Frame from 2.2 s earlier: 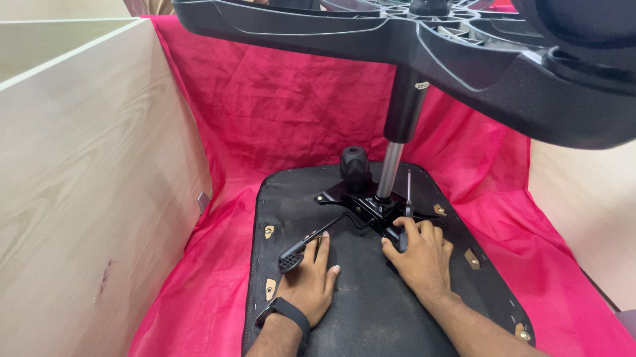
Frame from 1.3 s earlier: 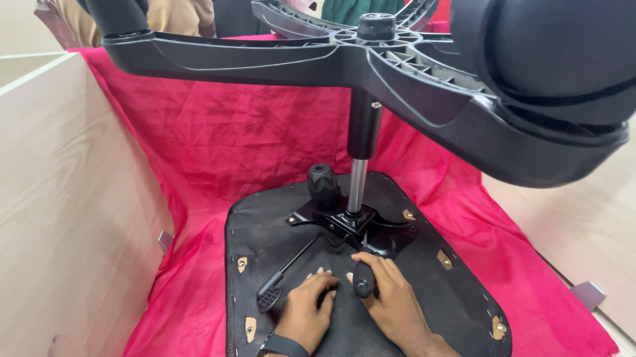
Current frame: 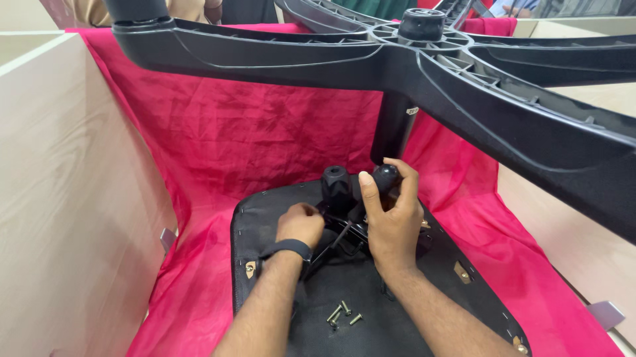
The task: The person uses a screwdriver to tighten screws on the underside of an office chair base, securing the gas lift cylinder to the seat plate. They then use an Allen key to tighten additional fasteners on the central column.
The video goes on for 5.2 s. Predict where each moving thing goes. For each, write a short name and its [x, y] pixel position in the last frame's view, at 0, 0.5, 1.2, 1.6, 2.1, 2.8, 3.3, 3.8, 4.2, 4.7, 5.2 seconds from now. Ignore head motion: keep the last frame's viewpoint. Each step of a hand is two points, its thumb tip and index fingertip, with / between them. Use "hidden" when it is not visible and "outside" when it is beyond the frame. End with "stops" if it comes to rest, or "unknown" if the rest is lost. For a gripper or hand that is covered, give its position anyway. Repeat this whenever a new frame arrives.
black-handled screwdriver: [370, 196] [338, 179] [321, 184] [315, 185] [309, 178] [311, 179] [310, 177] [307, 178] [315, 179] [312, 179] [307, 179]
brass mounting plate screw: hidden hidden [306, 220] [304, 220] [302, 223] [290, 213] [289, 214] [288, 213] [290, 210] [289, 211] [288, 216]
left hand: [314, 218]/[311, 214] [314, 247]/[297, 211] [306, 224]/[303, 220] [304, 223]/[302, 219] [299, 227]/[302, 217] [298, 234]/[299, 216] stops
right hand: [361, 175]/[385, 162] [330, 166]/[355, 149] [314, 177]/[335, 158] [305, 175]/[321, 152] [306, 168]/[315, 146] [309, 165]/[312, 153] [306, 156]/[311, 142] [301, 157]/[309, 140] [318, 163]/[320, 156] [313, 163]/[322, 144] [301, 157]/[308, 148]

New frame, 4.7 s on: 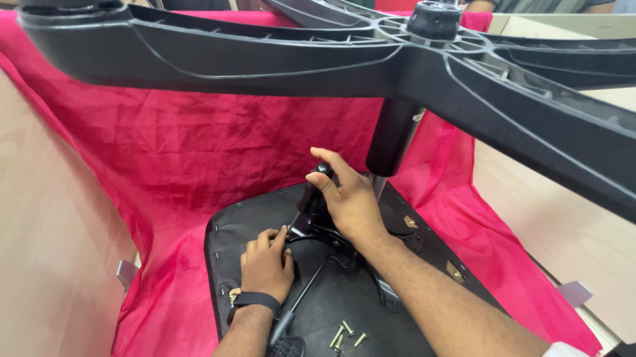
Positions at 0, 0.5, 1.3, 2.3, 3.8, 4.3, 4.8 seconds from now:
right hand: [310, 176]/[317, 153] [297, 170]/[302, 159] [302, 167]/[298, 162] [302, 169]/[298, 153] [317, 190]/[323, 166] [307, 185]/[311, 163] [301, 187]/[305, 164]

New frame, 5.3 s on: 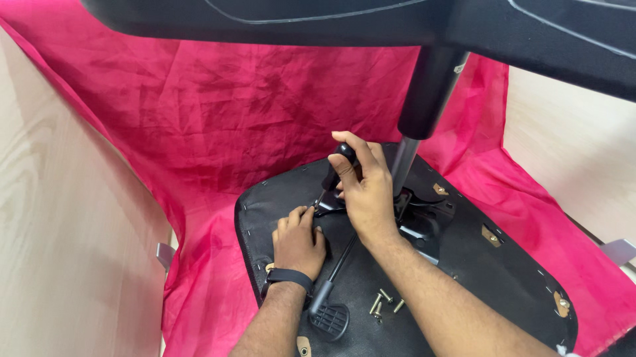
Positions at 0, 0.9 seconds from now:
left hand: [318, 229]/[310, 207] [315, 213]/[313, 205]

